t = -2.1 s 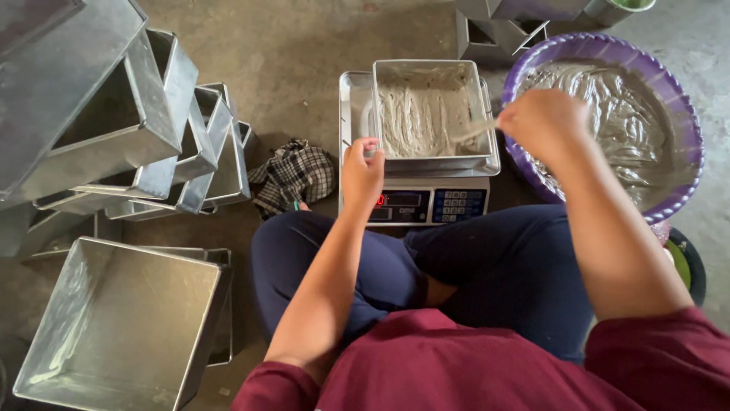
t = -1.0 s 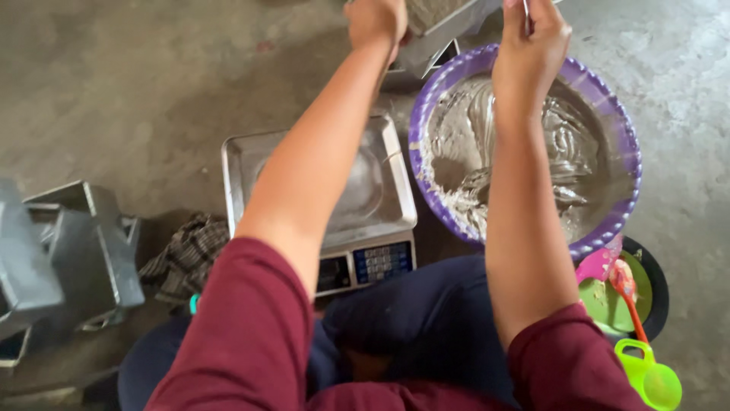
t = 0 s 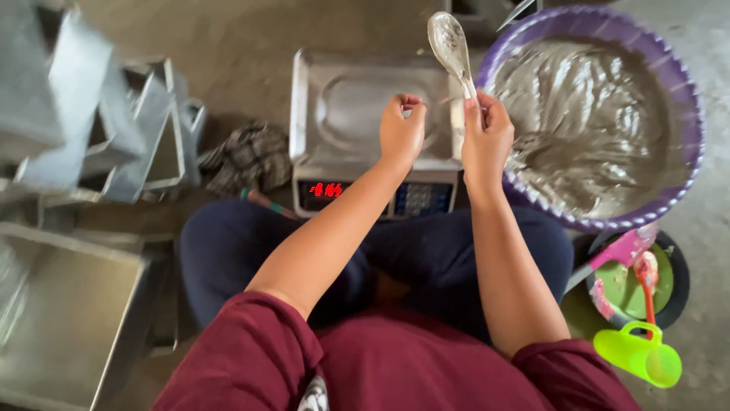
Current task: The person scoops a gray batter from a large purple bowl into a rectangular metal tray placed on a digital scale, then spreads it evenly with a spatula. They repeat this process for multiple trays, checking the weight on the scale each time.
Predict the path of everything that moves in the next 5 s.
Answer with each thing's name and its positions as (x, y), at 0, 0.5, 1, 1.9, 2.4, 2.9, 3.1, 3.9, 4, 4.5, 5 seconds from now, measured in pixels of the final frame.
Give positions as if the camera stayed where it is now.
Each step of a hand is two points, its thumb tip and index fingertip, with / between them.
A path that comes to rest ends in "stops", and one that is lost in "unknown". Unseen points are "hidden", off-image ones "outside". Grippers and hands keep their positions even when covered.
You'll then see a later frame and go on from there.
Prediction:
square metal tray: (64, 321) (64, 321) (40, 289) (313, 161) (396, 100) stops
white plastic spatula spoon: (459, 63) (248, 122) (33, 217) (447, 132) (471, 86) (538, 99) (519, 95) (579, 152) (579, 142) (545, 157) (529, 110)
left hand: (421, 106)/(418, 103) (260, 186)/(244, 174) (23, 356)/outside (272, 215)/(242, 176) (357, 107)/(340, 92) (434, 218)/(445, 208) (434, 216)/(440, 214) (437, 204)/(446, 187) (433, 196)/(443, 181) (435, 192)/(446, 181) (438, 192)/(448, 181)
right hand: (471, 100)/(472, 96) (281, 167)/(289, 170) (87, 233)/(107, 208) (451, 149)/(435, 168) (470, 121)/(464, 131) (526, 130)/(514, 126) (514, 135)/(498, 131) (599, 172)/(593, 156) (590, 168)/(587, 149) (573, 162)/(566, 166) (537, 132)/(529, 133)

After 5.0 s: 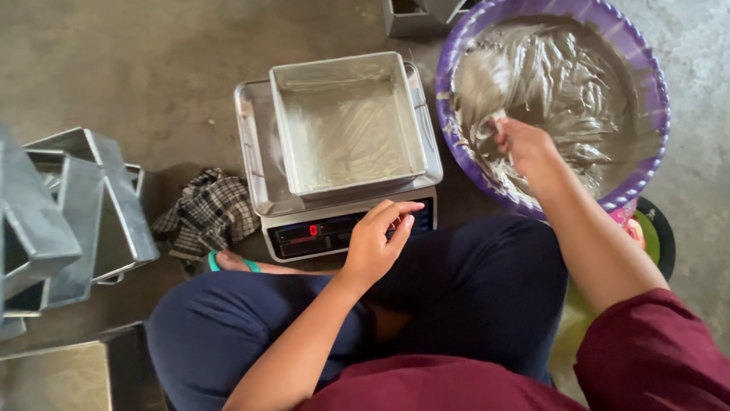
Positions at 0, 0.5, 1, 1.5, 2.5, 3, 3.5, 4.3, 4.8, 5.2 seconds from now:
white plastic spatula spoon: (490, 100) (403, 94) (475, 71) (538, 129) (451, 79) (389, 79) (527, 150) (494, 161) (521, 61) (373, 122)
left hand: (410, 219)/(419, 206) (395, 219)/(400, 208) (391, 218)/(397, 210) (394, 216)/(401, 208) (392, 218)/(397, 210) (388, 218)/(392, 208) (395, 218)/(401, 212) (399, 221)/(405, 213) (397, 221)/(402, 214) (388, 219)/(392, 212)
right hand: (502, 122)/(495, 124) (439, 136)/(425, 123) (483, 113)/(470, 105) (572, 149)/(562, 145) (465, 125)/(460, 103) (413, 122)/(399, 114) (557, 157)/(548, 157) (517, 167)/(516, 166) (519, 101)/(519, 80) (402, 140)/(397, 126)

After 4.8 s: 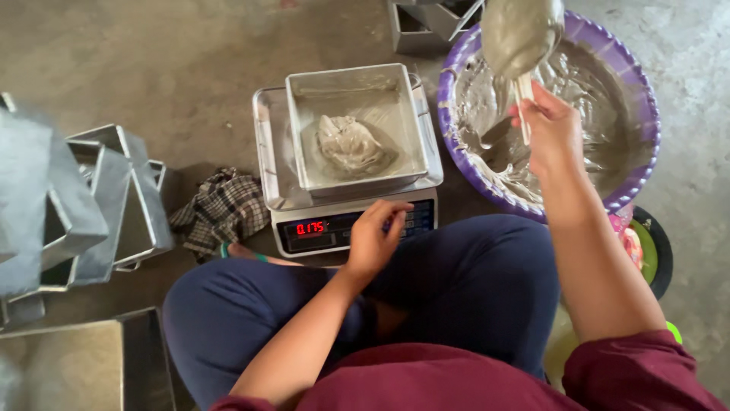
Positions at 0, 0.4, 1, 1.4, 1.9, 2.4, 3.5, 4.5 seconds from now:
white plastic spatula spoon: (522, 69) (383, 121) (508, 173) (513, 173) (529, 88) (379, 117) (554, 159) (389, 118)
right hand: (521, 105)/(521, 86) (410, 138)/(405, 126) (538, 161)/(531, 155) (535, 177)/(532, 174) (528, 122)/(527, 108) (399, 142)/(396, 133) (573, 163)/(561, 163) (437, 134)/(433, 114)

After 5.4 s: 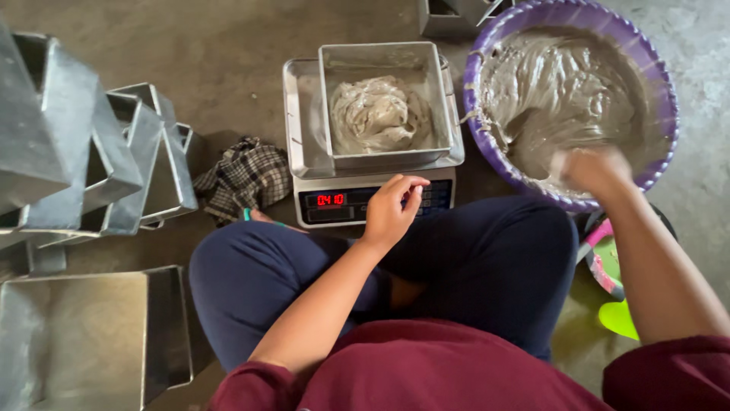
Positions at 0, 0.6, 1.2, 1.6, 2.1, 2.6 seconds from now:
white plastic spatula spoon: (550, 164) (474, 101) (410, 130) (530, 76) (545, 174) (414, 104)
left hand: (420, 188)/(426, 183) (420, 188)/(426, 183) (418, 187)/(422, 181) (416, 188)/(422, 183) (415, 189)/(419, 183) (370, 152)/(375, 144)
right hand: (570, 167)/(568, 164) (527, 111)/(512, 110) (437, 132)/(432, 138) (531, 117)/(525, 105) (571, 180)/(569, 174) (441, 120)/(442, 109)

